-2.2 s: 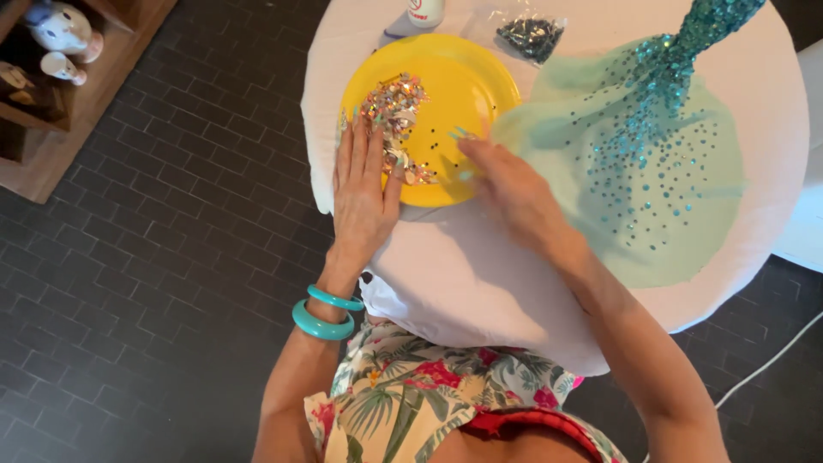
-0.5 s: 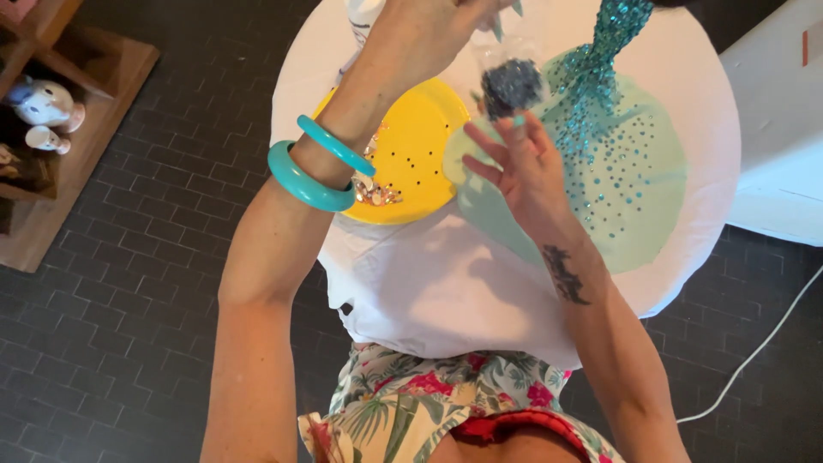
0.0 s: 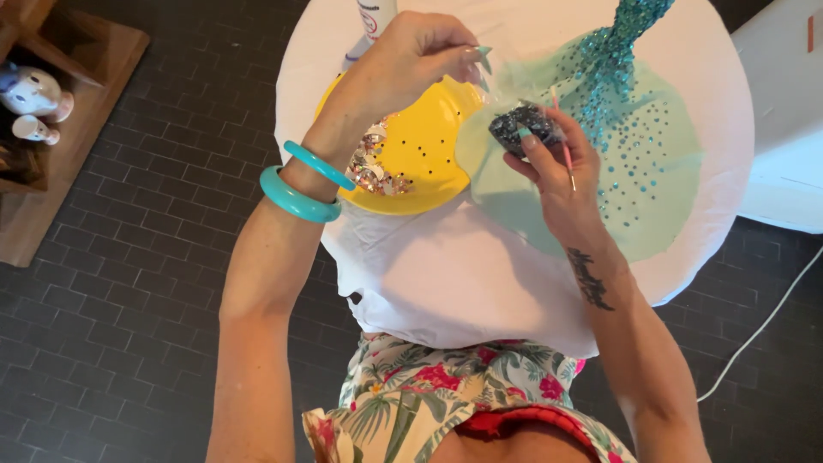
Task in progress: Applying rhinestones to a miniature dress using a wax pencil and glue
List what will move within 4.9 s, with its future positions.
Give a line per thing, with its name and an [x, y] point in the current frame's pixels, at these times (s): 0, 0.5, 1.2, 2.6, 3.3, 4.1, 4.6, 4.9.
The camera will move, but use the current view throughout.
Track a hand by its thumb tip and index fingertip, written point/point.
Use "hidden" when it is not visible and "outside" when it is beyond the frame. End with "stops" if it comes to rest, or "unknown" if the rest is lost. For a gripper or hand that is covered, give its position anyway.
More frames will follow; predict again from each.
pink wax pencil: [564, 144] [561, 145] [562, 136] [557, 148] [558, 169] [639, 264] [595, 248] [580, 177]
clear bag of dark rhinestones: [522, 125] [512, 142] [508, 138] [498, 141] [512, 120] [468, 50] stops
left hand: [481, 54]/[480, 64] [445, 102]/[449, 104] [440, 109]/[446, 108] [429, 105]/[438, 79] [513, 25]/[527, 35] [444, 144]/[438, 94] [458, 192]/[443, 135] [459, 192]/[444, 136]
right hand: [529, 141]/[538, 113] [521, 155]/[527, 130] [525, 151]/[526, 127] [519, 156]/[525, 131] [530, 156]/[544, 127] [641, 260]/[618, 238] [643, 255]/[592, 206] [573, 168]/[570, 154]

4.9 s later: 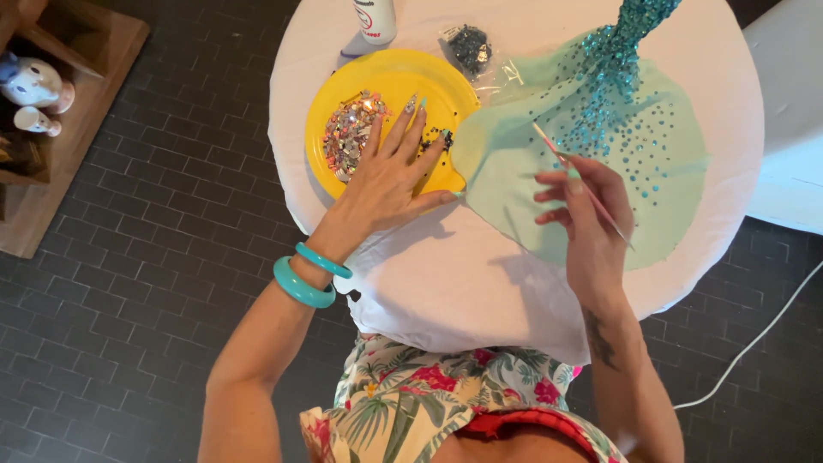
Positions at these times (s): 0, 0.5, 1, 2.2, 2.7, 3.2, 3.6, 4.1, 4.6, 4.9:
pink wax pencil: [583, 185] [564, 116] [558, 124] [473, 130] [624, 136] [668, 135] [665, 138] [611, 140] [471, 136] [472, 137]
left hand: [458, 197]/[444, 138] [497, 205]/[498, 160] [536, 223]/[528, 170] [330, 160]/[292, 132] stops
right hand: [576, 177]/[573, 161] [563, 102]/[544, 101] [553, 113]/[546, 105] [461, 126]/[460, 131] [614, 124]/[611, 129] [654, 121]/[650, 122] [648, 125]/[643, 125] [592, 130]/[588, 129] [461, 133]/[464, 137] [460, 134]/[463, 138]

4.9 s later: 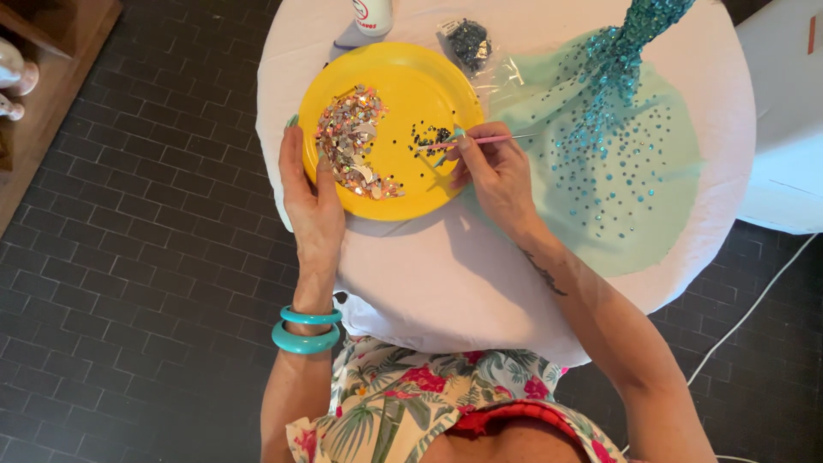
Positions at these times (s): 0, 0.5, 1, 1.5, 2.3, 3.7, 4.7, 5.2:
pink wax pencil: [473, 141] [499, 138] [658, 140] [657, 143] [650, 148] [471, 140] [680, 146] [679, 145]
right hand: [461, 138]/[463, 142] [490, 131]/[490, 134] [646, 128]/[644, 133] [646, 132]/[646, 133] [640, 137]/[640, 138] [459, 136]/[461, 140] [672, 130]/[669, 134] [671, 132]/[669, 135]

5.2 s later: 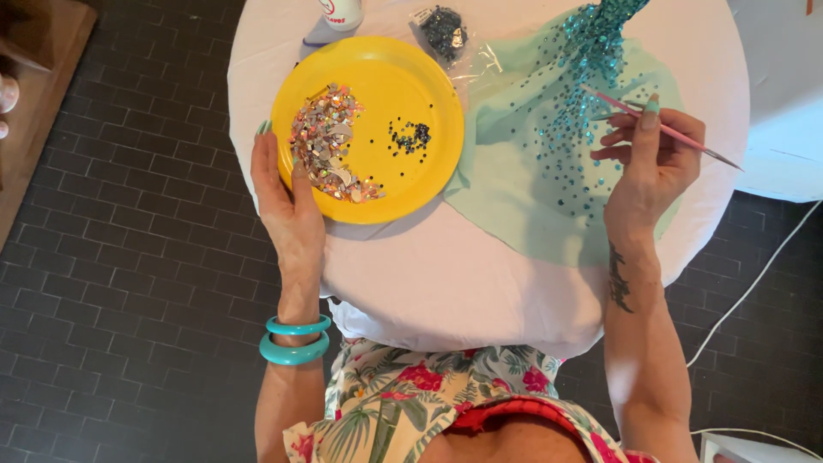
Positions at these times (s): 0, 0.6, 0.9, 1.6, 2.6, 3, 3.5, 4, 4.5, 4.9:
pink wax pencil: [661, 126] [648, 126] [640, 133] [489, 157] [464, 151] [513, 155] [718, 211] [705, 120] [667, 127] [658, 126]
left hand: [297, 167]/[260, 139] [296, 167]/[259, 140] [297, 168]/[258, 142] [395, 235]/[372, 201] [390, 233]/[355, 194] [391, 233]/[355, 194] [390, 236]/[356, 200] [391, 233]/[360, 197] [385, 231]/[358, 194] [385, 229]/[359, 194]
right hand: [651, 113]/[651, 116] [634, 114]/[636, 111] [630, 122]/[630, 122] [475, 156]/[475, 151] [448, 149]/[450, 153] [501, 145]/[499, 148] [716, 199]/[710, 205] [707, 107]/[703, 112] [665, 117]/[661, 118] [656, 114]/[651, 118]

